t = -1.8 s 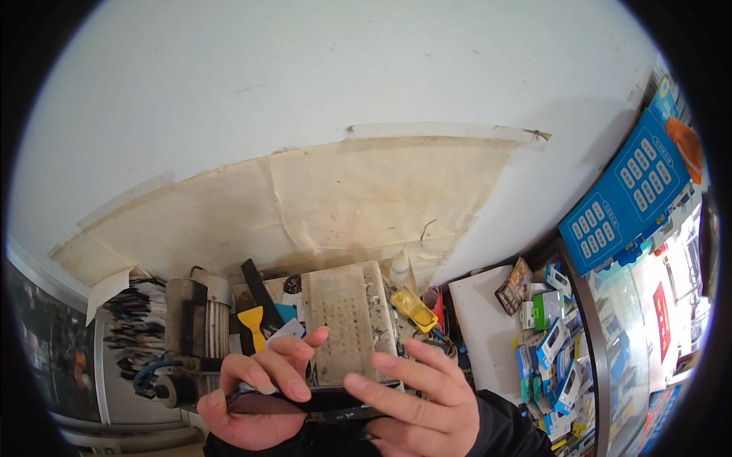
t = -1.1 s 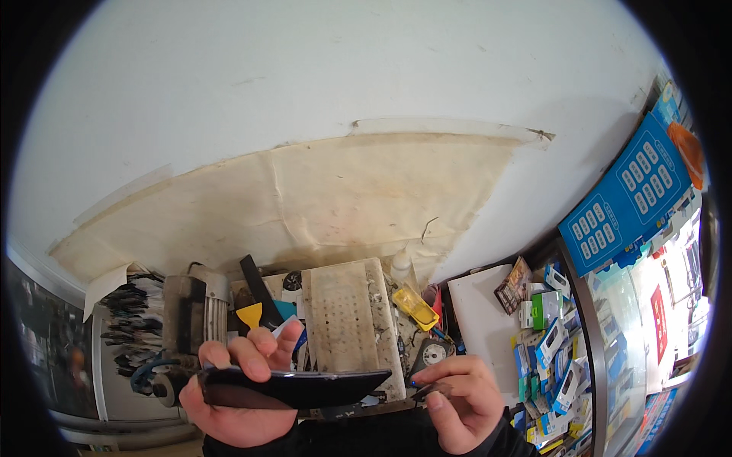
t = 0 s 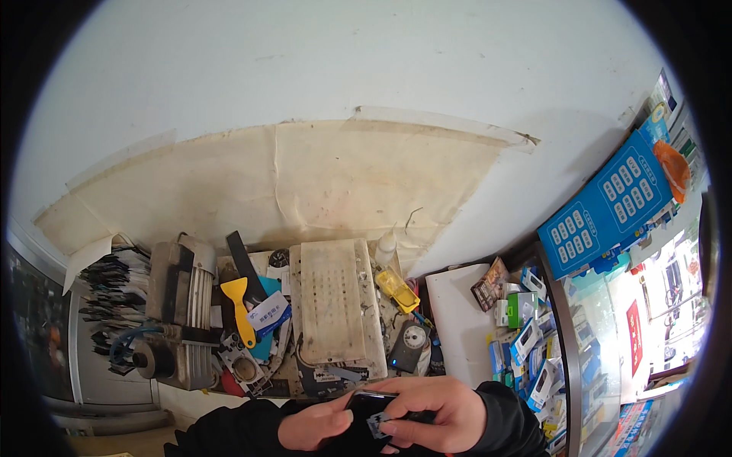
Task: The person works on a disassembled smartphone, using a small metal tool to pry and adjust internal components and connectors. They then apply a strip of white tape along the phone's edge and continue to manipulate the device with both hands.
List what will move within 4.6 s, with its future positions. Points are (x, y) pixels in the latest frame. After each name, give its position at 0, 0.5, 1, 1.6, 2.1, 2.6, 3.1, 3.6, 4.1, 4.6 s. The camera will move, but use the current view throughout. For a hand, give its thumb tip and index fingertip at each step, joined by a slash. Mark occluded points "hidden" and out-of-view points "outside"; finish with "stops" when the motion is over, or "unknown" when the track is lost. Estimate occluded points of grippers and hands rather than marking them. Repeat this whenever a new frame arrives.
black smartphone: (361, 427) (320, 435) (317, 435) (316, 436) (316, 434) (317, 438) (316, 441) (319, 439) (318, 440) (322, 434)
small metal razor blade: (379, 425) (397, 396) (383, 397) (352, 405) (350, 403) (353, 404) (349, 415) stops
left hand: (349, 403)/(389, 395) (247, 377)/(340, 379) (255, 377)/(336, 386) (253, 377)/(329, 390) (252, 377)/(328, 397) (250, 381)/(330, 402) (254, 388)/(328, 408) (264, 393)/(346, 409) (263, 403)/(323, 399) (261, 392)/(330, 404)
right hand: (389, 428)/(388, 433) (402, 403)/(394, 400) (383, 408)/(378, 401) (359, 410)/(357, 413) (359, 408)/(358, 414) (361, 413)/(360, 413) (355, 415)/(355, 414) (355, 418)/(356, 419) stops

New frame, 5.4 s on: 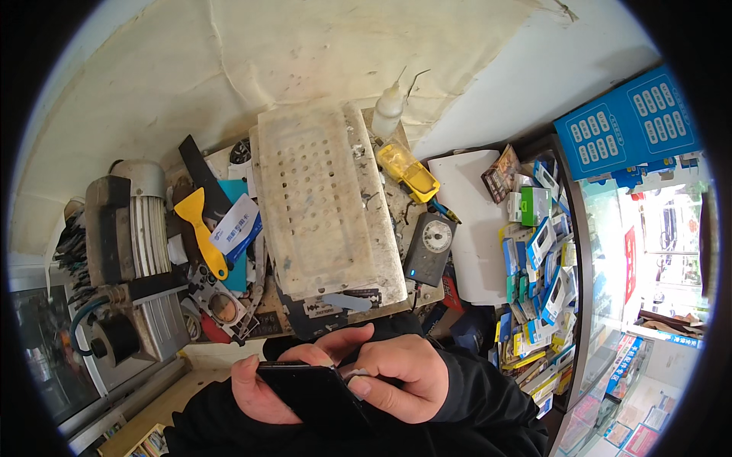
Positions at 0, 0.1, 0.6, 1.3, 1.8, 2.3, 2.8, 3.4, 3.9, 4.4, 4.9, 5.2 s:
black smartphone: (320, 402) (320, 403) (321, 402) (321, 402) (322, 401) (322, 400) (320, 399) (321, 399) (318, 398) (311, 396) (306, 396) (303, 394)
small metal razor blade: (350, 376) (348, 376) (342, 380) (346, 385) (349, 387) (356, 388) (356, 391) (355, 394) (356, 399) (354, 406) stops
left hand: (226, 354)/(318, 367) (226, 353)/(314, 374) (297, 398)/(264, 336) (254, 356)/(325, 354) (254, 351)/(326, 370) (262, 376)/(328, 362) (255, 343)/(328, 364) (246, 350)/(331, 370) (249, 350)/(325, 365) (249, 347)/(309, 351) (243, 346)/(298, 346) (241, 344)/(294, 344)
right hand: (354, 386)/(363, 387) (352, 387)/(359, 389) (354, 393)/(352, 391) (351, 393)/(362, 395) (353, 395)/(363, 395) (356, 394)/(377, 397) (356, 396)/(376, 401) (357, 400)/(375, 405) (358, 406)/(375, 409) (359, 413)/(369, 415) (355, 417)/(371, 418) (354, 417)/(364, 418)

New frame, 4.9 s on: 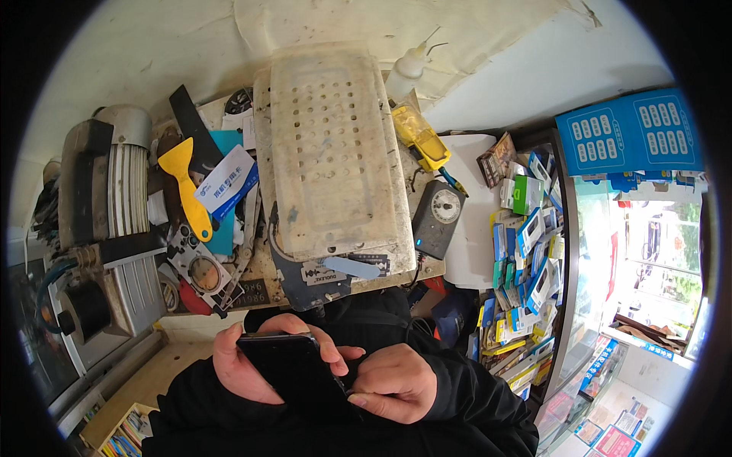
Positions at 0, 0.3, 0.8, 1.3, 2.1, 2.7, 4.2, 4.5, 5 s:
black smartphone: (300, 377) (297, 375) (291, 374) (291, 375) (290, 378) (274, 394) (305, 157) (310, 162) (312, 154)
left hand: (227, 318)/(294, 319) (225, 316)/(289, 316) (217, 314)/(281, 314) (216, 313)/(277, 311) (208, 315)/(269, 311) (115, 317)/(146, 282) (259, 441)/(193, 372) (311, 242)/(285, 175) (324, 230)/(281, 149)
right hand: (351, 400)/(368, 401) (350, 400)/(360, 401) (347, 402)/(356, 403) (346, 402)/(354, 403) (349, 407)/(357, 408) (350, 419)/(331, 380) (407, 196)/(388, 149) (415, 224)/(402, 144) (416, 117)/(439, 54)

